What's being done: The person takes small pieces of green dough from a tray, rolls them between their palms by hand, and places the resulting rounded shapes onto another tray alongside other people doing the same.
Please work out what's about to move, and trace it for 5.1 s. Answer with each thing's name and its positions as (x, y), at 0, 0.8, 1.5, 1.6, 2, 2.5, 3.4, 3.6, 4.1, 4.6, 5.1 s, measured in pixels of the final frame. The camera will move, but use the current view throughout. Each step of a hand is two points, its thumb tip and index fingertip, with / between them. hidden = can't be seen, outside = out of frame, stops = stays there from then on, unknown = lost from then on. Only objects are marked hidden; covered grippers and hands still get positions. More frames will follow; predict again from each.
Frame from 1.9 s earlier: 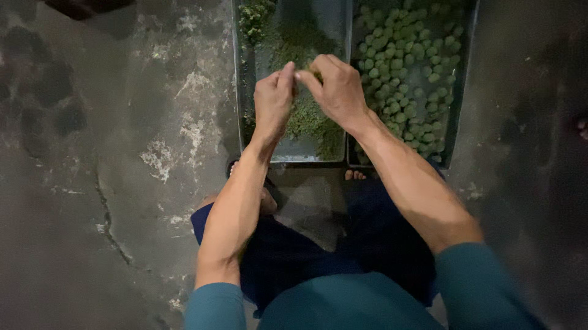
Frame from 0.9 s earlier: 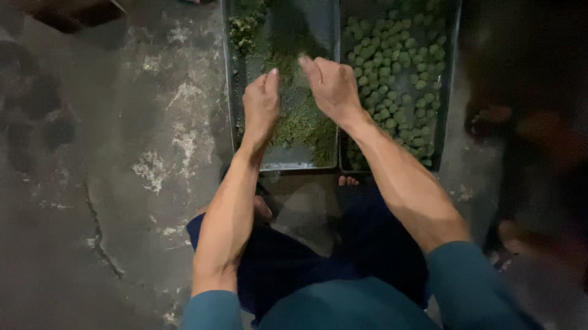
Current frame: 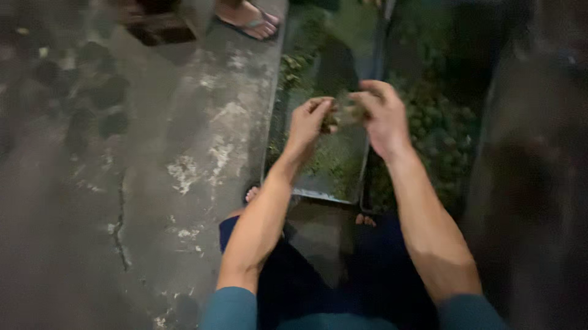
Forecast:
green dough ball: (355, 110) (353, 108) hidden hidden hidden hidden (334, 114) (368, 110) (353, 111) (344, 119) hidden
green dough ball: (328, 120) (296, 108) (326, 115) (328, 120) (316, 118) (302, 114) (311, 111) (302, 112) (311, 107) (306, 112) (310, 114)
left hand: (325, 100)/(332, 100) (292, 86)/(305, 99) (328, 94)/(335, 114) (336, 95)/(333, 119) (327, 98)/(334, 105) (310, 91)/(316, 95) (310, 94)/(319, 99) (293, 92)/(309, 98) (297, 88)/(315, 94) (297, 90)/(307, 103) (294, 86)/(299, 109)
right hand: (368, 92)/(365, 89) (364, 84)/(353, 94) (334, 118)/(340, 85) (338, 117)/(344, 82) (333, 116)/(341, 80) (367, 82)/(359, 113) (342, 96)/(339, 96) (377, 89)/(364, 100) (361, 89)/(353, 93) (354, 96)/(348, 107) (362, 83)/(355, 114)

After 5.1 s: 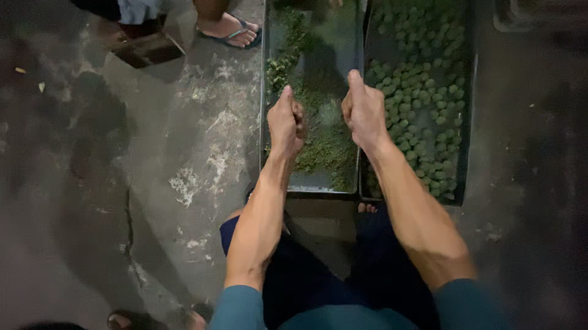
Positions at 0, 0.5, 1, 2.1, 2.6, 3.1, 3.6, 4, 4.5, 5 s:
green dough ball: hidden hidden hidden hidden hidden (326, 127) (326, 119) (325, 113) (324, 111) (329, 114)
left hand: (286, 86)/(293, 108) (301, 91)/(312, 109) (377, 92)/(380, 99) (279, 113)/(269, 97) (281, 118)/(271, 102) (298, 111)/(302, 132) (305, 101)/(309, 113) (307, 104)/(304, 117) (310, 122)/(301, 122) (315, 124)/(309, 126)
right hand: (353, 75)/(349, 106) (354, 88)/(356, 113) (407, 97)/(406, 89) (309, 175)/(296, 170) (345, 184)/(344, 180) (322, 135)/(322, 123) (310, 131)/(315, 120) (324, 118)/(336, 114) (322, 119)/(330, 112) (332, 123)/(341, 118)

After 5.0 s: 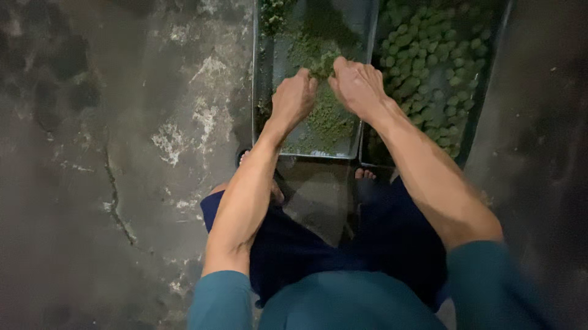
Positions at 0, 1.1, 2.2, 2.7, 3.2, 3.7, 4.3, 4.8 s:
green dough ball: (331, 70) hidden hidden (373, 62) (367, 45) (361, 67) (377, 54) (393, 40)
green dough ball: hidden hidden hidden (304, 78) (313, 74) (305, 85) (294, 78) (285, 71)
left hand: (314, 81)/(307, 84) (314, 73)/(310, 80) (306, 69)/(299, 92) (297, 54)/(309, 67) (304, 54)/(316, 54) (300, 52)/(308, 71) (278, 45)/(286, 84) (270, 38)/(286, 58)
right hand: (334, 81)/(345, 75) (329, 71)/(338, 68) (321, 72)/(334, 84) (378, 26)/(370, 44) (375, 19)/(369, 19) (364, 26)/(362, 46) (399, 6)/(392, 54) outside/(400, 37)

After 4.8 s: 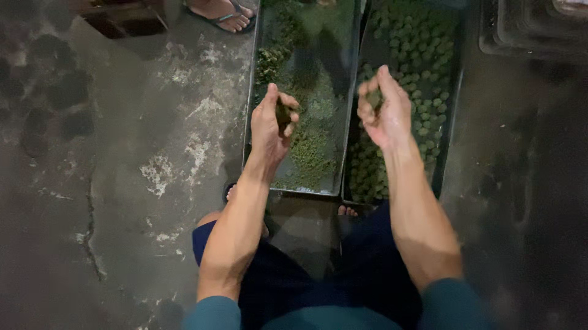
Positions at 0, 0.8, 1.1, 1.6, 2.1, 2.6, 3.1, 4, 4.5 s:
green dough ball: (374, 97) (349, 101) (340, 102) (346, 103) (352, 105) (358, 106) (349, 94) (374, 112) (385, 120)
green dough ball: (283, 114) (292, 116) (295, 117) (286, 122) (280, 118) (273, 113) (277, 115) (304, 124) (316, 128)
left hand: (272, 87)/(285, 103) (280, 92)/(284, 120) (291, 99)/(304, 101) (279, 92)/(289, 112) (277, 93)/(283, 118) (258, 87)/(276, 103) (267, 89)/(285, 102) (291, 92)/(295, 115) (316, 119)/(319, 114)
right hand: (391, 66)/(380, 95) (362, 76)/(360, 107) (347, 83)/(342, 84) (339, 81)/(340, 103) (343, 86)/(349, 115) (361, 77)/(353, 93) (360, 77)/(346, 84) (367, 89)/(361, 116) (378, 123)/(385, 113)

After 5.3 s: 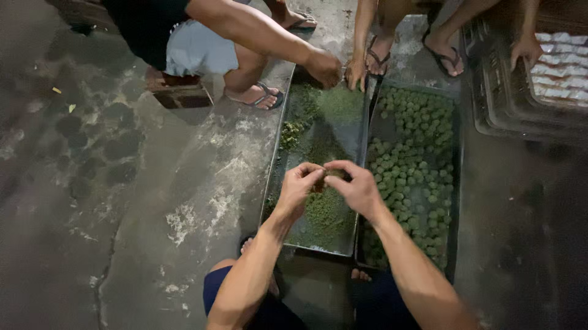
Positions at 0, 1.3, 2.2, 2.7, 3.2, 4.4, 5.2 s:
green dough ball: (324, 176) hidden (363, 157) (373, 158) (384, 160) hidden hidden
left hand: (320, 172)/(324, 173) (312, 177)/(301, 167) (331, 204)/(328, 185) (329, 209)/(324, 190) (302, 208)/(296, 194) (303, 205)/(300, 186) (318, 246)/(321, 223)
right hand: (330, 176)/(329, 165) (353, 158)/(356, 164) (369, 142)/(362, 140) (382, 132)/(376, 153) (396, 130)/(388, 150) (375, 162)/(381, 153) (328, 205)/(329, 203)

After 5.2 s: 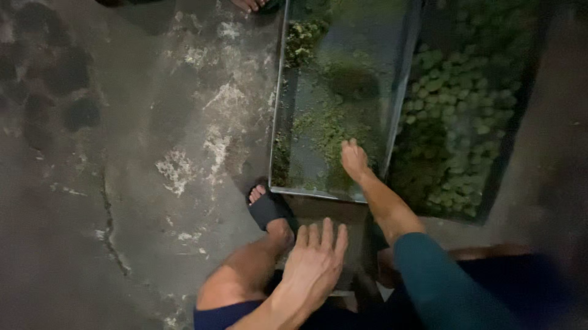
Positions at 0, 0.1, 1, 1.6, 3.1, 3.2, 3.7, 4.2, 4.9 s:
green dough ball: hidden hidden hidden (383, 194) (385, 178) (375, 178) (381, 135) (396, 157) (387, 165)
left hand: (336, 259)/(339, 225) (333, 258)/(333, 221) (358, 260)/(357, 222) (351, 228)/(346, 201) (353, 222)/(348, 193) (355, 222)/(351, 192) (332, 217)/(325, 193) (338, 219)/(333, 191) (339, 224)/(331, 199)
right hand: (344, 150)/(345, 146) (344, 149)/(344, 147) (337, 159)/(336, 158) (376, 172)/(369, 171) (398, 167)/(387, 167) (388, 158)/(376, 167) (387, 112)/(380, 109) (409, 126)/(400, 130) (396, 138)/(386, 132)

